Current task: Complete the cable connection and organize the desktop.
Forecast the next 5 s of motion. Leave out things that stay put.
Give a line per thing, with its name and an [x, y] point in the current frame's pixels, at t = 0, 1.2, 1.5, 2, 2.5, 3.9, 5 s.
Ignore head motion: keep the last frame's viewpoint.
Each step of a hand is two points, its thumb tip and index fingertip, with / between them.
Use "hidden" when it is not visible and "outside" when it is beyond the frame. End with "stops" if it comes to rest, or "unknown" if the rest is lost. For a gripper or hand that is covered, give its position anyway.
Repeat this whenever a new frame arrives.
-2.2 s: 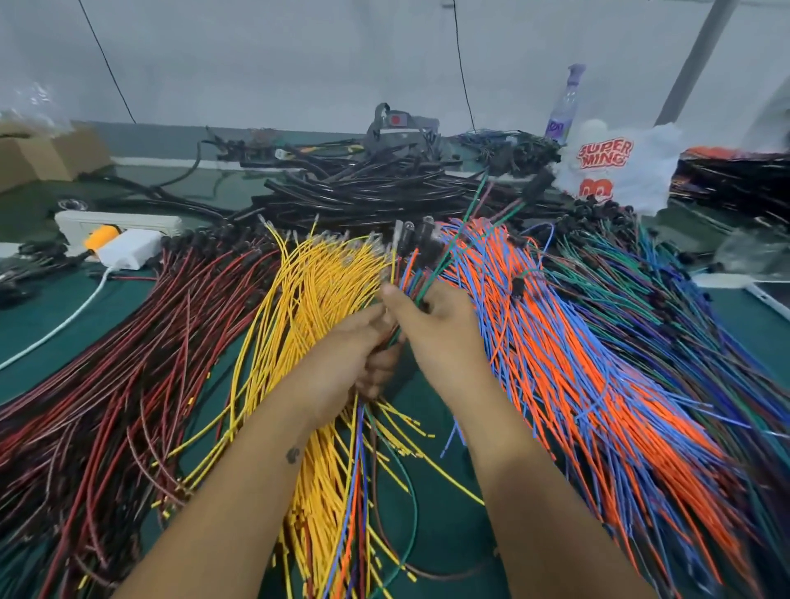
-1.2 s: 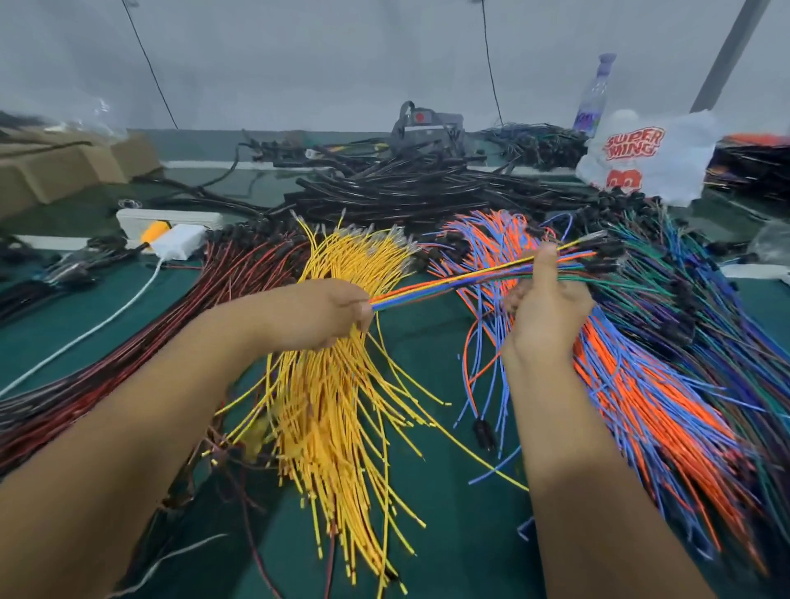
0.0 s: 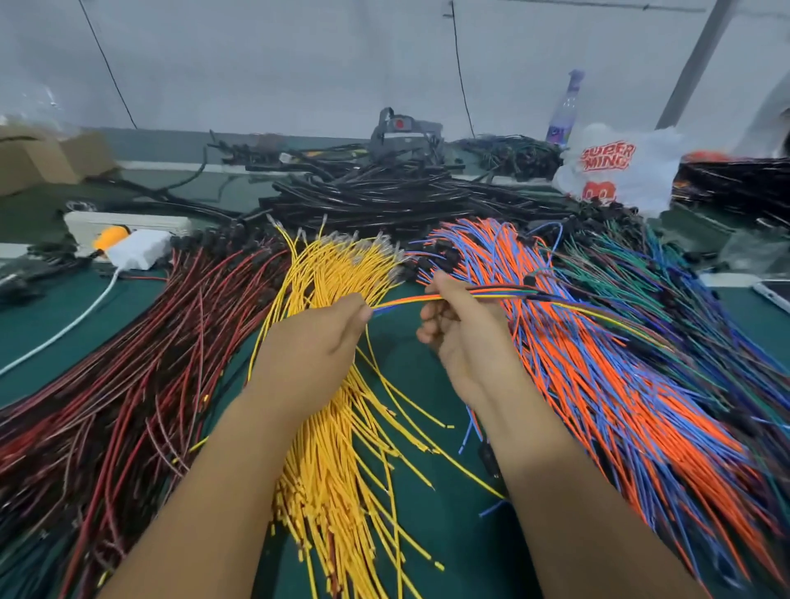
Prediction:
multicolored wire bundle with black connectors: [506, 293] [534, 275] [535, 272] [535, 272] [521, 277] [512, 283] [516, 284]
left hand: [369, 308]/[351, 328] [390, 322]/[383, 342] [372, 309]/[387, 325] [370, 306]/[384, 325] [359, 293]/[368, 298] [347, 283]/[362, 289] [374, 304]/[362, 260]
right hand: [430, 275]/[425, 292] [396, 301]/[391, 318] [420, 286]/[416, 295] [388, 298]/[390, 306] [396, 290]/[393, 295] [383, 290]/[383, 291] [407, 282]/[399, 281]

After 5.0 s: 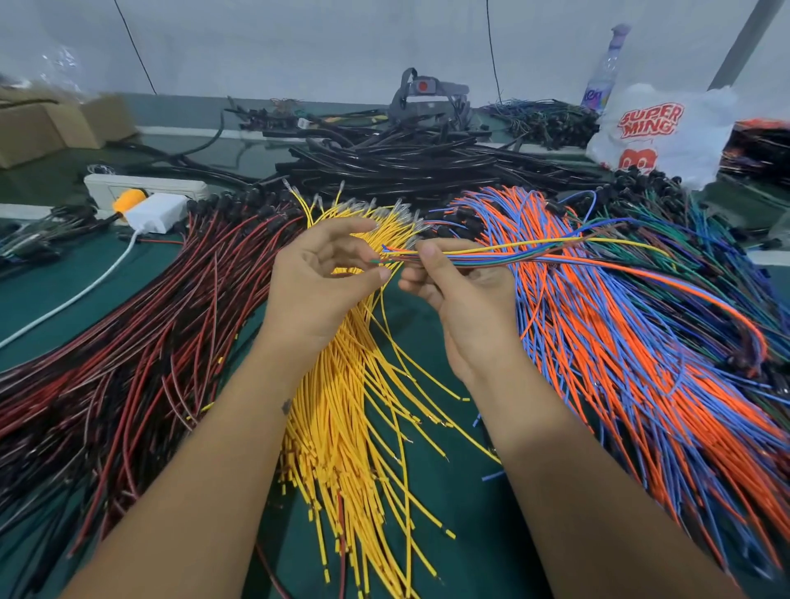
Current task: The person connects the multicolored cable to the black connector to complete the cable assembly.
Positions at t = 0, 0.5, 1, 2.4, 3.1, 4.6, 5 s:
multicolored wire bundle with black connectors: [543, 252] [547, 250] [517, 252] [540, 251] [544, 257] [549, 256] [555, 253]
black sleeve tube: hidden hidden hidden hidden hidden [325, 238] [283, 290]
left hand: [390, 271]/[378, 223] [398, 275]/[378, 222] [313, 211]/[349, 195] [377, 268]/[384, 253] [385, 278]/[389, 256] [309, 242]/[334, 231] [423, 323]/[414, 279]
right hand: [425, 248]/[417, 248] [417, 251]/[414, 255] [375, 274]/[374, 276] [410, 256]/[406, 258] [412, 274]/[409, 273] [426, 267]/[425, 268] [440, 260]/[439, 262]

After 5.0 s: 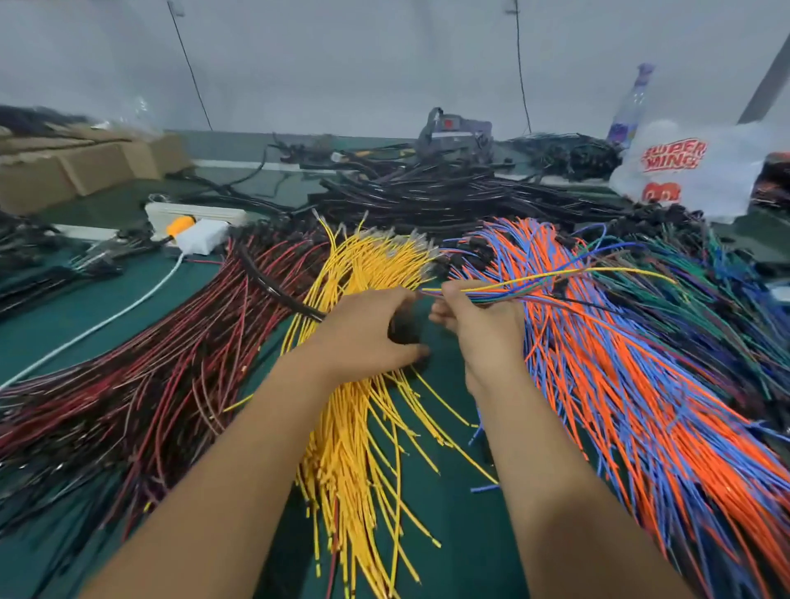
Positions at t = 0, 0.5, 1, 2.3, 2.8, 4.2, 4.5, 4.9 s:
multicolored wire bundle with black connectors: [555, 283] [550, 284] [540, 282] [545, 280] [535, 276] [532, 284] [529, 286] [511, 292]
black sleeve tube: [302, 309] [278, 308] [275, 308] [278, 301] [275, 290] [257, 310] [272, 318] [267, 305]
left hand: [429, 345]/[423, 303] [413, 294]/[411, 288] [414, 292]/[415, 297] [407, 299]/[415, 281] [414, 307]/[418, 288] [403, 298]/[403, 285] [418, 301]/[422, 294] [410, 297]/[402, 314]
right hand: [447, 286]/[445, 288] [443, 276]/[438, 278] [438, 281]/[431, 283] [433, 292]/[427, 293] [428, 293]/[428, 288] [467, 275]/[467, 271] [439, 283]/[440, 280] [445, 272]/[445, 274]

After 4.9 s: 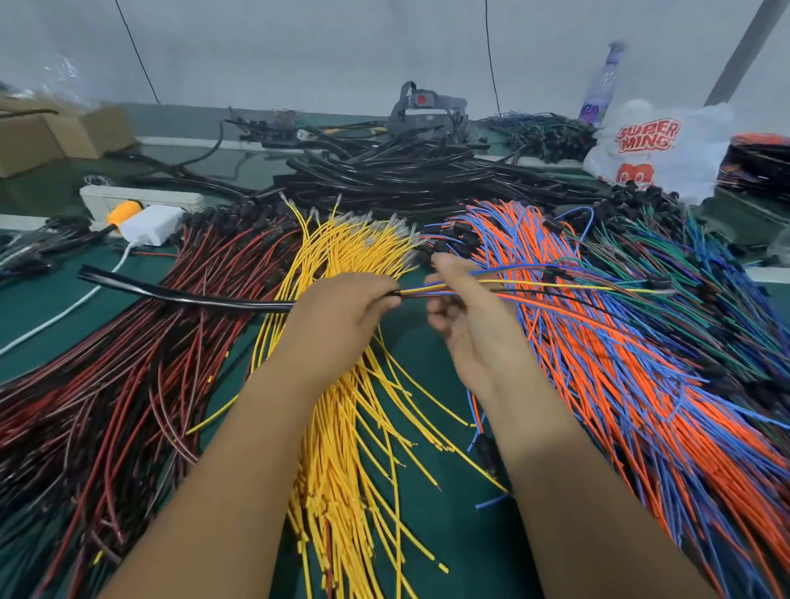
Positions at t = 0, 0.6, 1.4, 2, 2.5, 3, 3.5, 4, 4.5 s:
multicolored wire bundle with black connectors: [506, 283] [501, 282] [456, 276] [450, 284] [440, 278] [424, 290] [430, 284] [423, 288] [431, 296]
black sleeve tube: [235, 305] [237, 293] [237, 312] [244, 319] [248, 319] [238, 318] [247, 292] [246, 312] [255, 315]
left hand: [396, 290]/[387, 309] [398, 295]/[402, 290] [390, 280]/[386, 301] [401, 298]/[390, 306] [398, 287]/[391, 303] [398, 302]/[385, 313] [409, 288]/[406, 279] [405, 299]/[390, 307] [419, 305]/[415, 298]
right hand: [434, 262]/[434, 265] [467, 250]/[439, 282] [468, 253]/[463, 260] [411, 274]/[412, 284] [462, 251]/[462, 257] [460, 247]/[441, 271] [466, 250]/[443, 273] [446, 245]/[424, 272] [446, 254]/[423, 281]

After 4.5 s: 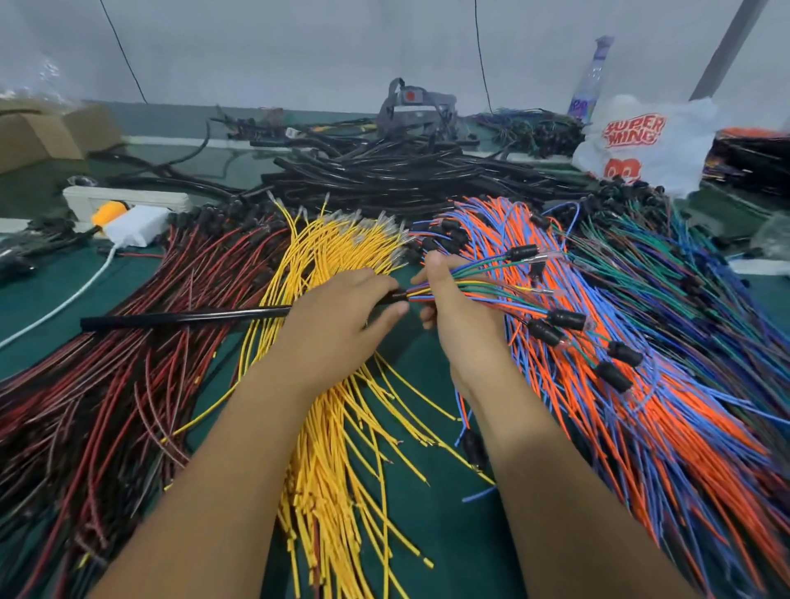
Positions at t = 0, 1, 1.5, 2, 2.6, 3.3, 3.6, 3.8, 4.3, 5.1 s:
multicolored wire bundle with black connectors: [417, 293] [411, 295] [396, 258] [403, 297] [397, 294] [399, 288] [379, 281] [328, 220] outside [11, 278]
black sleeve tube: [241, 315] [236, 339] [232, 339] [220, 342] [217, 332] [213, 332] [190, 342] [70, 258] outside outside
left hand: [405, 302]/[402, 296] [397, 303]/[387, 312] [389, 264]/[399, 277] [414, 296]/[383, 318] [404, 300]/[398, 311] [399, 297]/[388, 285] [376, 286]/[374, 273] [284, 234]/[274, 248] outside [344, 279]/[343, 272]

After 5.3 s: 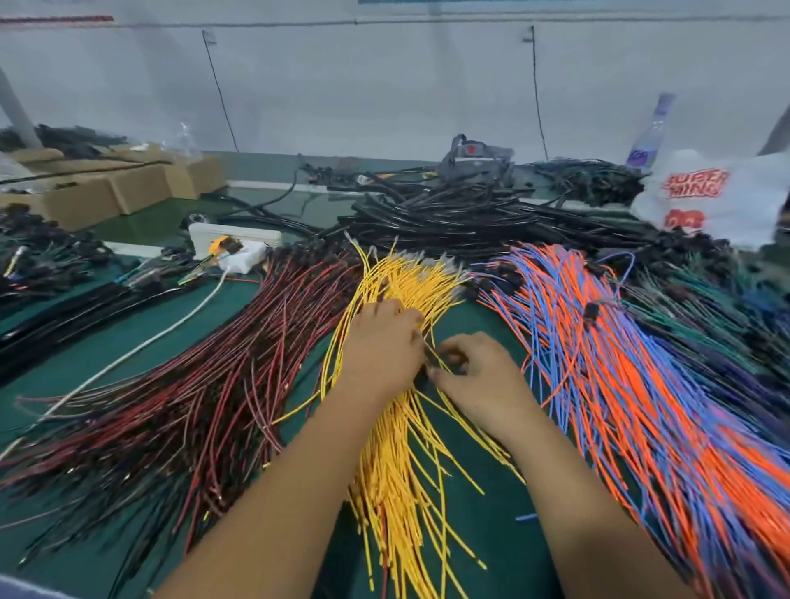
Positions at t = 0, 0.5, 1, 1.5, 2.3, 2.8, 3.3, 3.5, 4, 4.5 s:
single yellow wire: hidden hidden [482, 324] [502, 390] [479, 433] [474, 408] [472, 405] [472, 407] [482, 422] [491, 437]
red and black wire with connector: hidden hidden hidden hidden [248, 362] [390, 297] [464, 388] [465, 390] [446, 393] [424, 389]
left hand: [414, 325]/[417, 309] [410, 313]/[421, 302] [446, 349]/[475, 337] [310, 248]/[306, 264] [247, 289]/[252, 286] [411, 267]/[425, 279] [461, 329]/[481, 321] [461, 335]/[485, 313] [451, 300]/[468, 321] [432, 317]/[427, 296]
right hand: [425, 368]/[431, 352] [437, 334]/[432, 347] [487, 310]/[474, 310] [538, 321]/[522, 312] [468, 330]/[452, 345] [498, 321]/[490, 327] [471, 324]/[470, 333] [467, 328]/[465, 339] [462, 331]/[457, 342] [468, 344]/[484, 369]

